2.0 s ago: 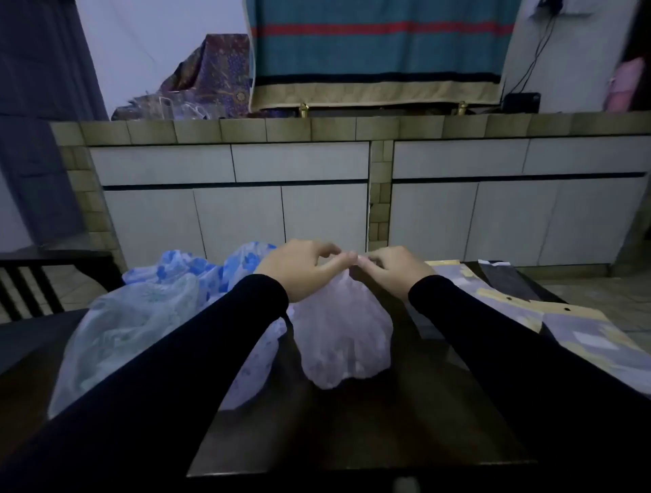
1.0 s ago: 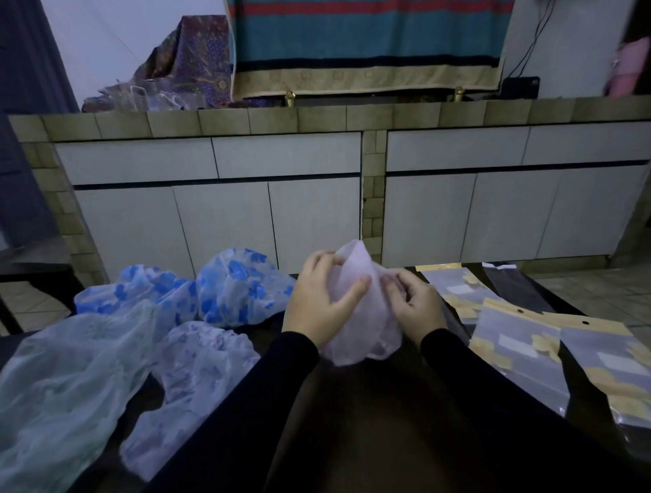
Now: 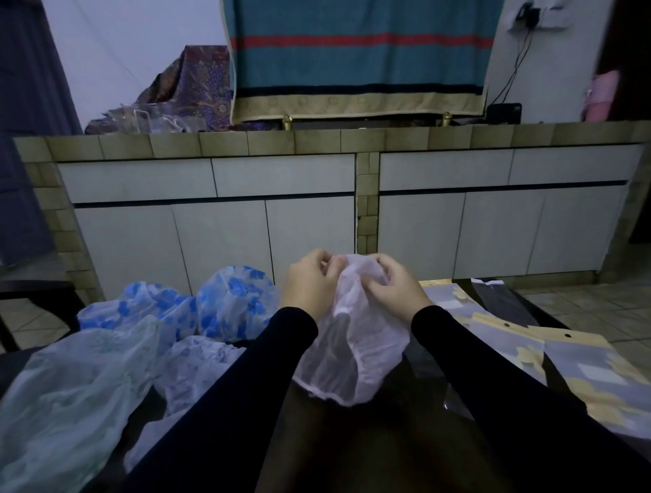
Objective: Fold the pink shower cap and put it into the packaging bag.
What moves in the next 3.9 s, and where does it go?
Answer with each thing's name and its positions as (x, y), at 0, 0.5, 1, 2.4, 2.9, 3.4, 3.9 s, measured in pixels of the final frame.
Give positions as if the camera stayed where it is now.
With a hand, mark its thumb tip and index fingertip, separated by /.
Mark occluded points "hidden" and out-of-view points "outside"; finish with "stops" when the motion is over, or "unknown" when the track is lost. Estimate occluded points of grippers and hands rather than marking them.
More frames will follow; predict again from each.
pink shower cap: (352, 333) (352, 326) (355, 309) (359, 337) (367, 352) (372, 361) (372, 360)
left hand: (340, 252)/(336, 270) (325, 272)/(317, 282) (333, 275)/(328, 297) (337, 267)/(321, 275) (332, 300)/(309, 297) (338, 312)/(322, 299) (329, 318)/(323, 321)
right hand: (359, 274)/(357, 262) (365, 277)/(377, 291) (378, 274)/(383, 254) (365, 278)/(369, 281) (398, 308)/(401, 306) (371, 297)/(368, 285) (398, 292)/(399, 302)

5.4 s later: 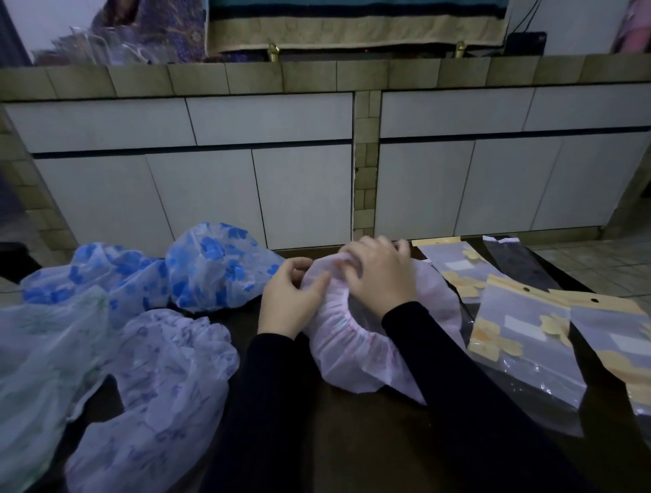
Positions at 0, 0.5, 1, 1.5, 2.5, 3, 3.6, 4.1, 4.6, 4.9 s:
pink shower cap: (371, 330) (365, 327) (360, 332) (361, 328) (363, 347) (357, 351) (366, 365) (373, 364) (378, 358) (377, 354)
left hand: (328, 272)/(318, 262) (334, 285)/(324, 277) (298, 273)/(299, 274) (295, 268)/(291, 258) (410, 360)/(375, 300) (365, 338)/(334, 290) (317, 319)/(312, 291) (307, 293)/(307, 293) (300, 279)/(299, 272) (296, 289)/(286, 287)
right hand: (344, 258)/(344, 256) (378, 267)/(370, 226) (381, 255)/(385, 254) (387, 248)/(392, 248) (387, 315)/(381, 299) (383, 332)/(379, 318) (310, 281)/(306, 276) (349, 273)/(345, 275) (344, 289)/(337, 278) (341, 282)/(339, 275)

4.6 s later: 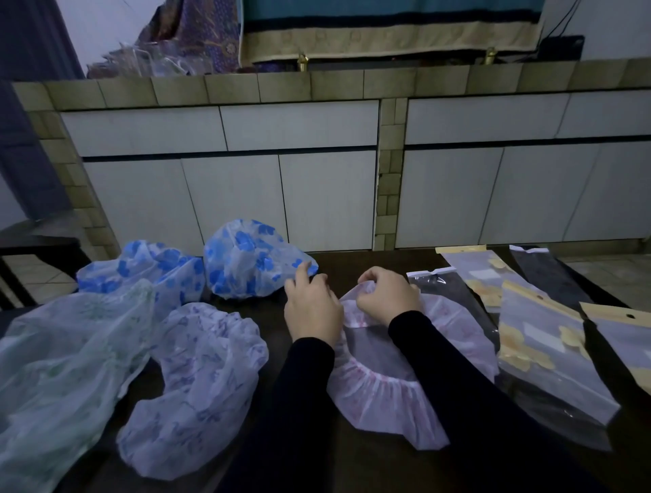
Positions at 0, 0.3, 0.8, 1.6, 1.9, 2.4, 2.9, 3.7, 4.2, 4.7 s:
pink shower cap: (399, 361) (398, 358) (386, 356) (390, 363) (385, 359) (379, 363) (384, 361) (387, 370) (389, 378) (387, 381)
left hand: (325, 281)/(324, 274) (320, 290)/(310, 288) (319, 298)/(309, 310) (323, 290)/(307, 291) (325, 286)/(322, 280) (326, 289)/(335, 269) (343, 287)/(339, 285) (336, 281)/(345, 279) (360, 287)/(358, 279) (333, 274)/(336, 279)
right hand: (367, 292)/(360, 281) (365, 285)/(362, 278) (346, 272)/(350, 284) (346, 266)/(348, 272) (355, 261)/(358, 269) (354, 277)/(353, 280) (365, 266)/(372, 243) (371, 271)/(378, 275) (363, 276)/(373, 281) (381, 274)/(382, 277)

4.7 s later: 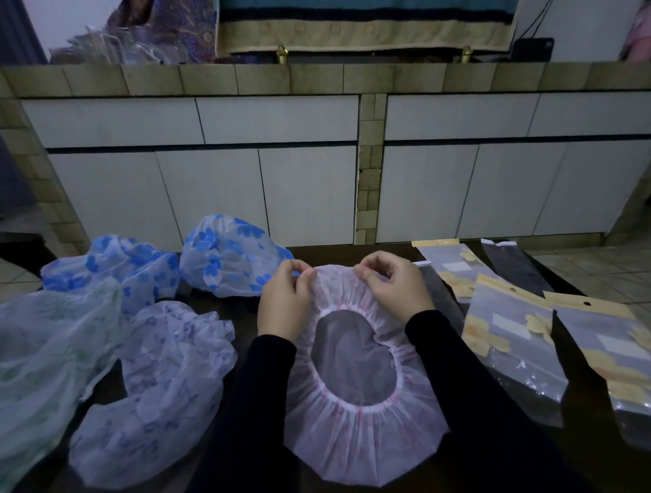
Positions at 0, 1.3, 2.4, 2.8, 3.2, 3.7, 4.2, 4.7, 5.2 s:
pink shower cap: (361, 371) (357, 373) (370, 320) (365, 326) (362, 310) (356, 320) (352, 325) (355, 329) (348, 333)
left hand: (309, 268)/(311, 273) (378, 411)/(345, 348) (318, 324)/(325, 325) (313, 322)/(307, 316) (303, 320)/(306, 305) (312, 323)/(313, 305) (317, 308)/(300, 303) (348, 307)/(341, 285) (335, 324)/(314, 299)
right hand: (356, 268)/(357, 271) (384, 388)/(372, 350) (409, 285)/(409, 306) (406, 288)/(413, 294) (406, 282)/(397, 277) (386, 275)/(385, 260) (356, 293)/(358, 289) (353, 283)/(348, 272) (360, 312)/(358, 289)

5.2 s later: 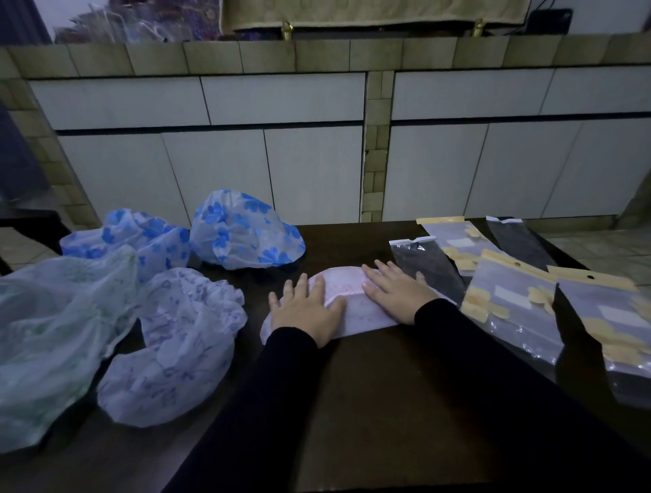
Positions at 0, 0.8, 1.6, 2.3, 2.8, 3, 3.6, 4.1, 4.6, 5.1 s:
pink shower cap: (352, 303) (344, 306) (355, 294) (356, 277) (348, 268) stops
left hand: (340, 293)/(320, 271) (362, 305)/(314, 276) (353, 295)/(337, 269) (369, 300)/(364, 294) (363, 308)/(361, 310) (360, 303)/(358, 307) (354, 301)/(361, 300) (362, 314)/(360, 301) (352, 290)/(346, 297) (347, 292)/(343, 293)
right hand: (364, 283)/(362, 263) (337, 278)/(339, 255) (367, 317)/(353, 300) (371, 338)/(373, 322) (369, 316)/(376, 308) (373, 293)/(385, 308) (368, 291)/(374, 285) (370, 304)/(370, 293) (375, 287)/(378, 294) (376, 290)/(385, 295)

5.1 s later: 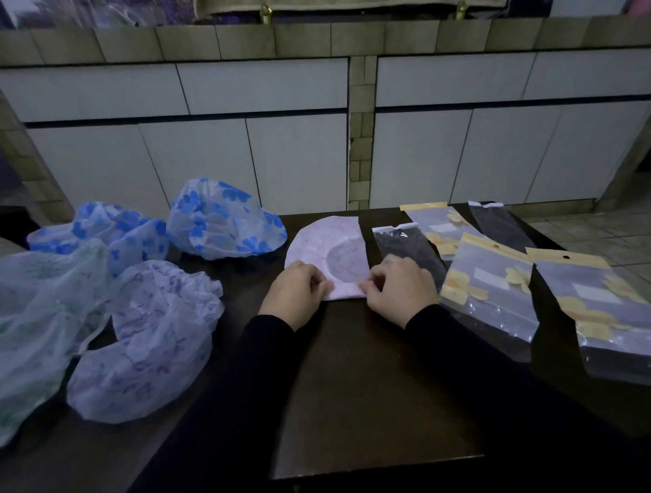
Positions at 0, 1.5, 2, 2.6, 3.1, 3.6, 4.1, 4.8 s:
pink shower cap: (329, 257) (329, 259) (324, 258) (328, 256) (335, 260) (332, 258) (332, 259) (341, 264)
right hand: (358, 277)/(368, 281) (350, 275)/(359, 275) (348, 278)/(346, 271) (349, 284)/(353, 274) (362, 270)/(363, 278) (360, 283)/(345, 278) (352, 284)/(353, 275) (357, 273)/(358, 272)

